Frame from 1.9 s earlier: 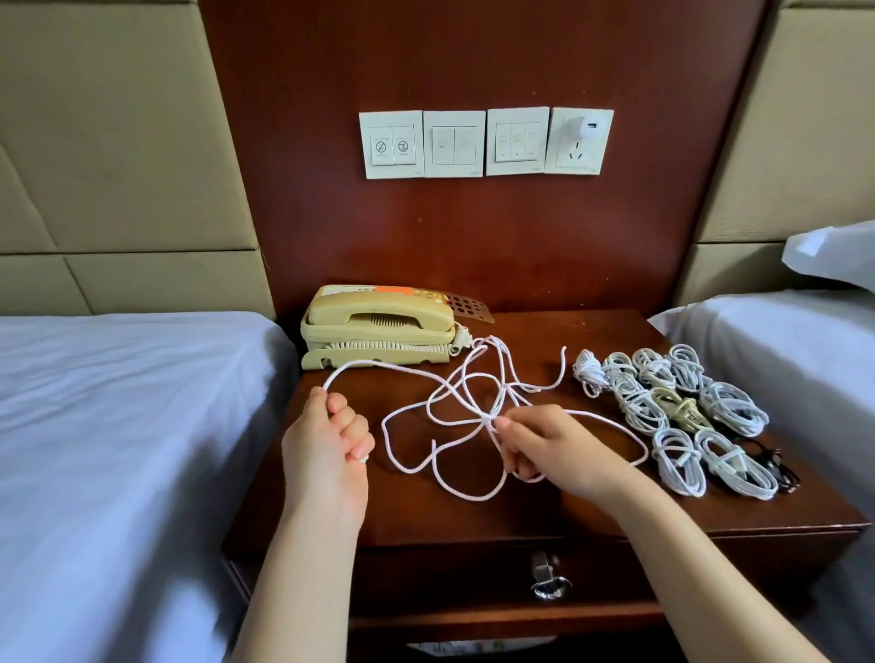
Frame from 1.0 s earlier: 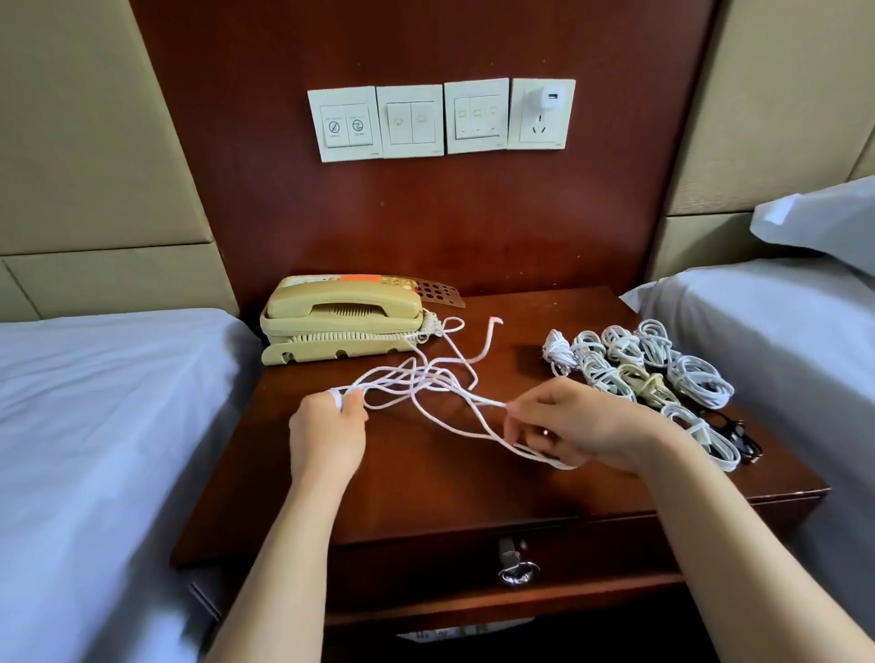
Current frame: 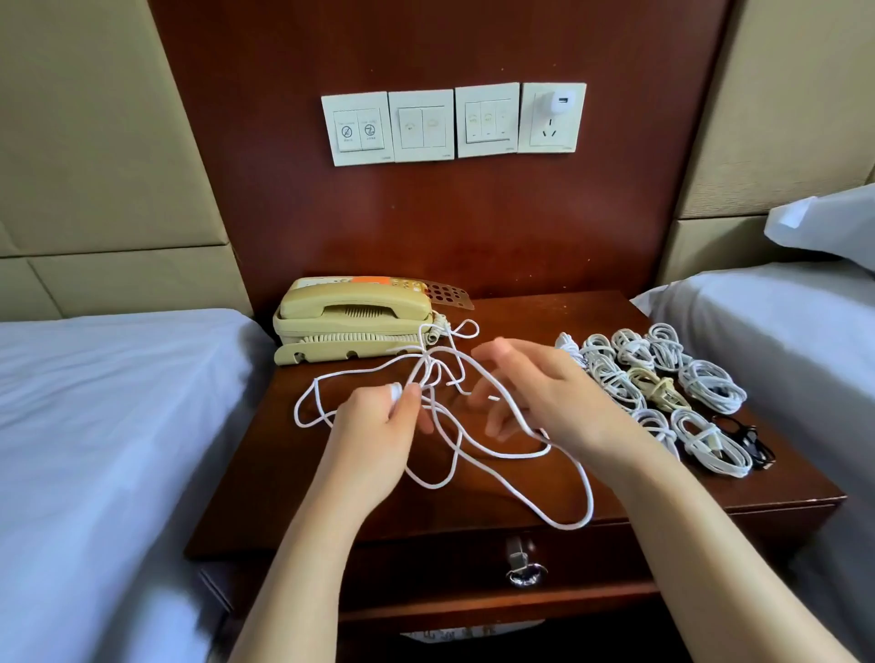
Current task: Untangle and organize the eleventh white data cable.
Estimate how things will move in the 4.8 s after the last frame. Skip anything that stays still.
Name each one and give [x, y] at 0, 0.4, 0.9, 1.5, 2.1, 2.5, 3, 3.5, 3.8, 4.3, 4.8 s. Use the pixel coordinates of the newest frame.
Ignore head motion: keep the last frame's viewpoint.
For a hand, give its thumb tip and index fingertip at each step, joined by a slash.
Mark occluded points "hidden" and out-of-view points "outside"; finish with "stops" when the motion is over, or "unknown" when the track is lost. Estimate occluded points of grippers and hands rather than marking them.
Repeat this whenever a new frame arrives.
white data cable: [472, 410] [457, 386] [437, 416] [392, 431] [433, 436] [446, 437] [426, 417] [402, 432] [412, 435] [435, 455] [439, 449]
left hand: [409, 377]/[423, 426] [435, 385]/[429, 436] [454, 375]/[467, 439] [371, 362]/[405, 382] [427, 369]/[469, 440] [472, 395]/[461, 448] [423, 369]/[438, 403] [378, 361]/[399, 384] [394, 366]/[423, 398] [416, 363]/[490, 439] [447, 379]/[466, 442]
right hand: [485, 343]/[465, 368] [486, 394]/[471, 413] [466, 356]/[460, 396] [407, 464]/[453, 483] [434, 393]/[452, 418] [461, 385]/[469, 422] [447, 429]/[444, 450] [420, 474]/[473, 492] [421, 437]/[438, 468] [430, 401]/[443, 426] [445, 392]/[456, 434]

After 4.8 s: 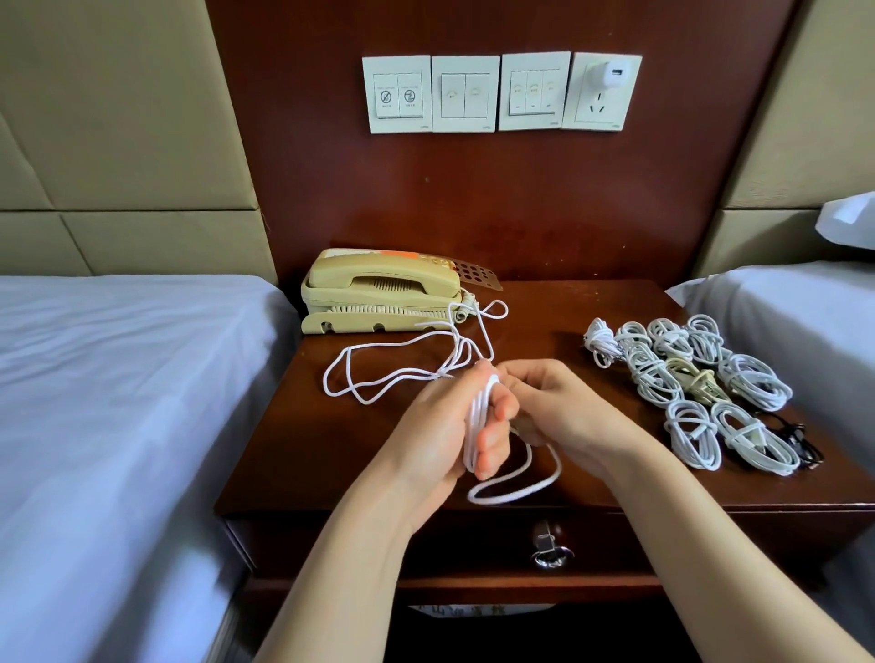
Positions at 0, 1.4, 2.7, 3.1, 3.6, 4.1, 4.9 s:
white data cable: [477, 424] [490, 426] [442, 414] [483, 422] [496, 412] [451, 390] [499, 436]
left hand: [489, 352]/[509, 418] [490, 347]/[519, 438] [434, 335]/[473, 408] [508, 354]/[510, 459] [509, 383]/[478, 447] [447, 376]/[441, 418] [514, 411]/[532, 468]
right hand: [484, 367]/[493, 411] [482, 382]/[507, 400] [447, 418]/[460, 449] [479, 373]/[506, 413] [518, 426]/[514, 473] [477, 386]/[481, 411] [506, 401]/[514, 436]

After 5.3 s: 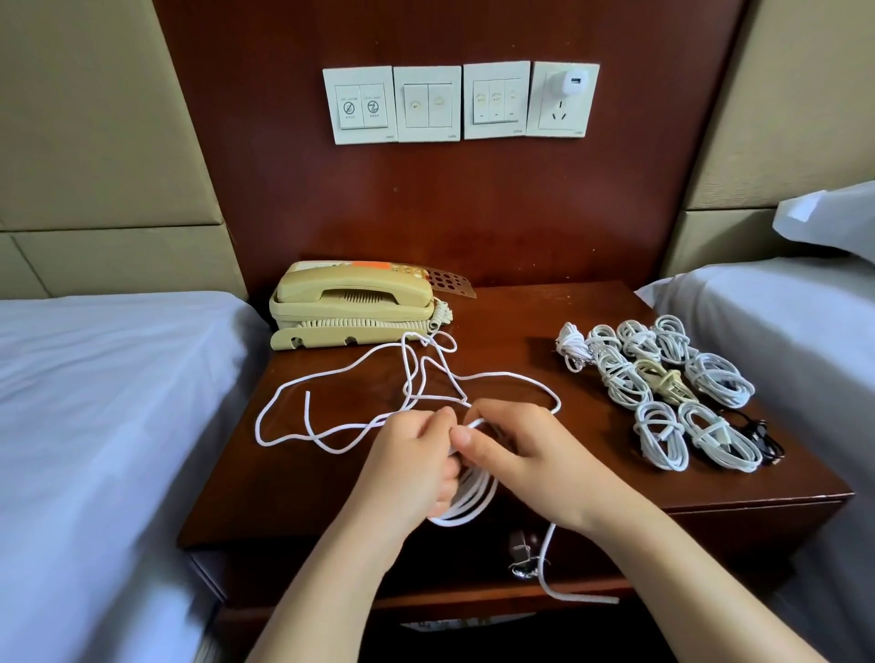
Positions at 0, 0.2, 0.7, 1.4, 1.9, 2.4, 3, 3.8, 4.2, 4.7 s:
white data cable: [469, 489] [461, 457] [446, 414] [416, 405] [497, 463] [425, 413] [483, 430] [498, 426] [494, 425] [473, 408]
left hand: [442, 408]/[449, 442] [417, 382]/[452, 414] [395, 351]/[424, 415] [359, 344]/[389, 389] [478, 393]/[473, 455] [382, 350]/[374, 420] [452, 369]/[457, 431] [501, 411]/[510, 427] [507, 425]/[508, 417] [478, 410]/[482, 407]
right hand: [444, 427]/[464, 458] [452, 395]/[475, 429] [485, 365]/[503, 422] [420, 459]/[439, 481] [486, 400]/[520, 435] [417, 468]/[451, 493] [476, 414]/[481, 450] [507, 385]/[527, 371] [500, 391]/[492, 375] [497, 399]/[478, 390]

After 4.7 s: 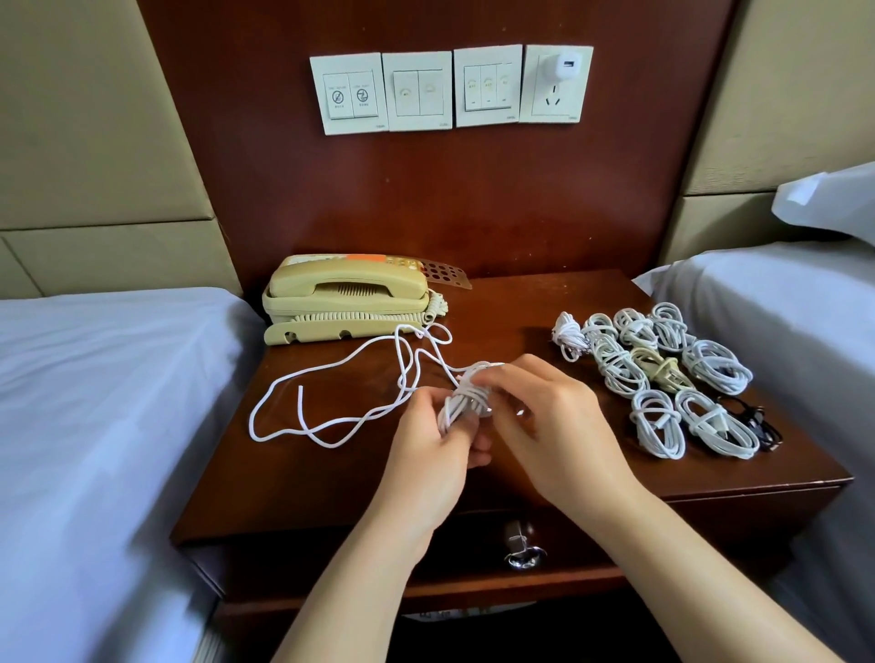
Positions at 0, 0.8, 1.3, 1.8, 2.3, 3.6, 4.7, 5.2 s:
white data cable: [466, 399] [462, 400] [470, 408] [470, 396] [483, 392] [471, 382] [587, 371] [585, 375]
left hand: [472, 401]/[476, 399] [461, 400]/[482, 412] [468, 397]/[501, 393] [467, 394]/[487, 369] [475, 386]/[508, 372] [460, 376]/[498, 372] [589, 356]/[588, 330] [599, 374]/[599, 347]
right hand: [490, 389]/[471, 381] [472, 413]/[483, 412] [475, 397]/[473, 410] [479, 390]/[467, 402] [482, 385]/[480, 384] [470, 382]/[467, 380] [603, 349]/[596, 342] [602, 367]/[591, 361]

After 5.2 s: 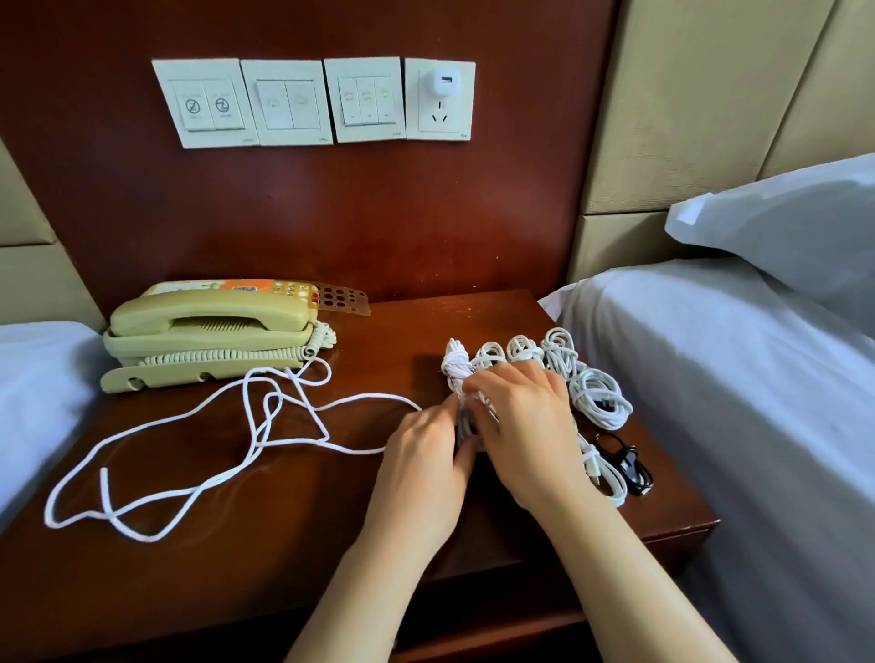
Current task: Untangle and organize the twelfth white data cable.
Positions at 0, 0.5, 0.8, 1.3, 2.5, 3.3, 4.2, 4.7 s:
white data cable: [254, 437] [254, 437] [254, 437] [234, 421] [222, 420] [170, 461] [173, 462] [207, 483]
left hand: [472, 418]/[476, 386] [333, 455]/[340, 411] [203, 500]/[185, 449] [131, 455]/[162, 427] [133, 470]/[154, 494] [82, 405]/[83, 446] [146, 418]/[119, 517] [135, 394]/[92, 461]
right hand: [479, 408]/[468, 401] [383, 446]/[375, 447] [293, 470]/[282, 419] [301, 437]/[309, 389] [230, 432]/[211, 439] [90, 519]/[136, 540] [165, 410]/[219, 449] [176, 514]/[197, 571]

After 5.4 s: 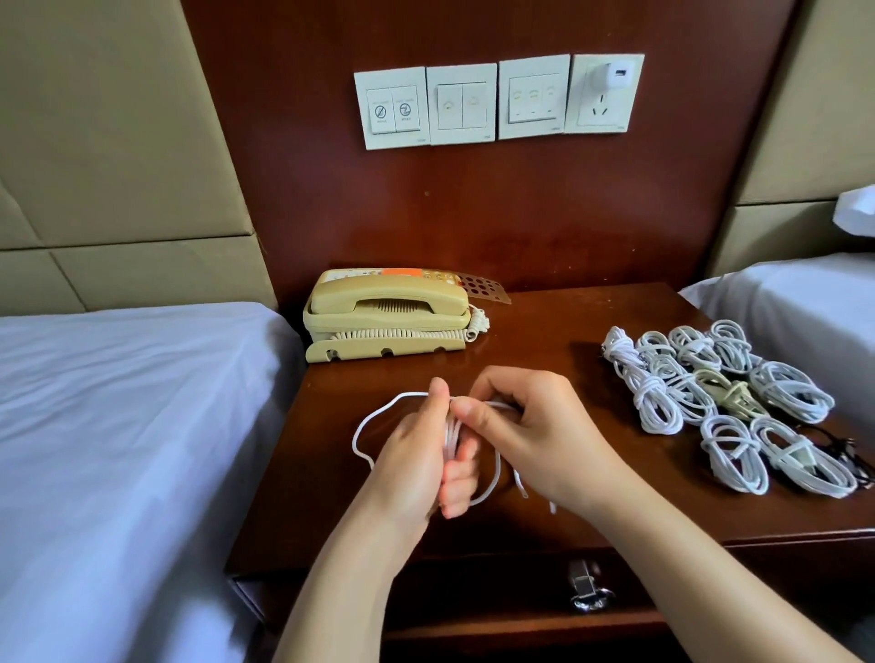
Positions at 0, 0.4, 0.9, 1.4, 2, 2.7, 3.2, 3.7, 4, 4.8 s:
white data cable: [454, 435] [473, 438] [452, 413] [456, 442] [472, 447] [398, 446] [451, 453] [469, 446] [436, 441] [459, 452]
left hand: [442, 375]/[464, 460] [484, 396]/[472, 469] [439, 381]/[440, 435] [390, 379]/[426, 415] [455, 377]/[498, 473] [362, 364]/[398, 396] [444, 389]/[476, 452] [486, 385]/[467, 460] [413, 363]/[436, 421] [451, 374]/[484, 466]
right hand: [446, 398]/[470, 427] [474, 388]/[499, 429] [454, 438]/[465, 477] [434, 484]/[455, 514] [470, 388]/[486, 423] [421, 479]/[429, 501] [440, 414]/[458, 446] [462, 392]/[484, 435] [442, 448]/[454, 482] [455, 388]/[460, 419]

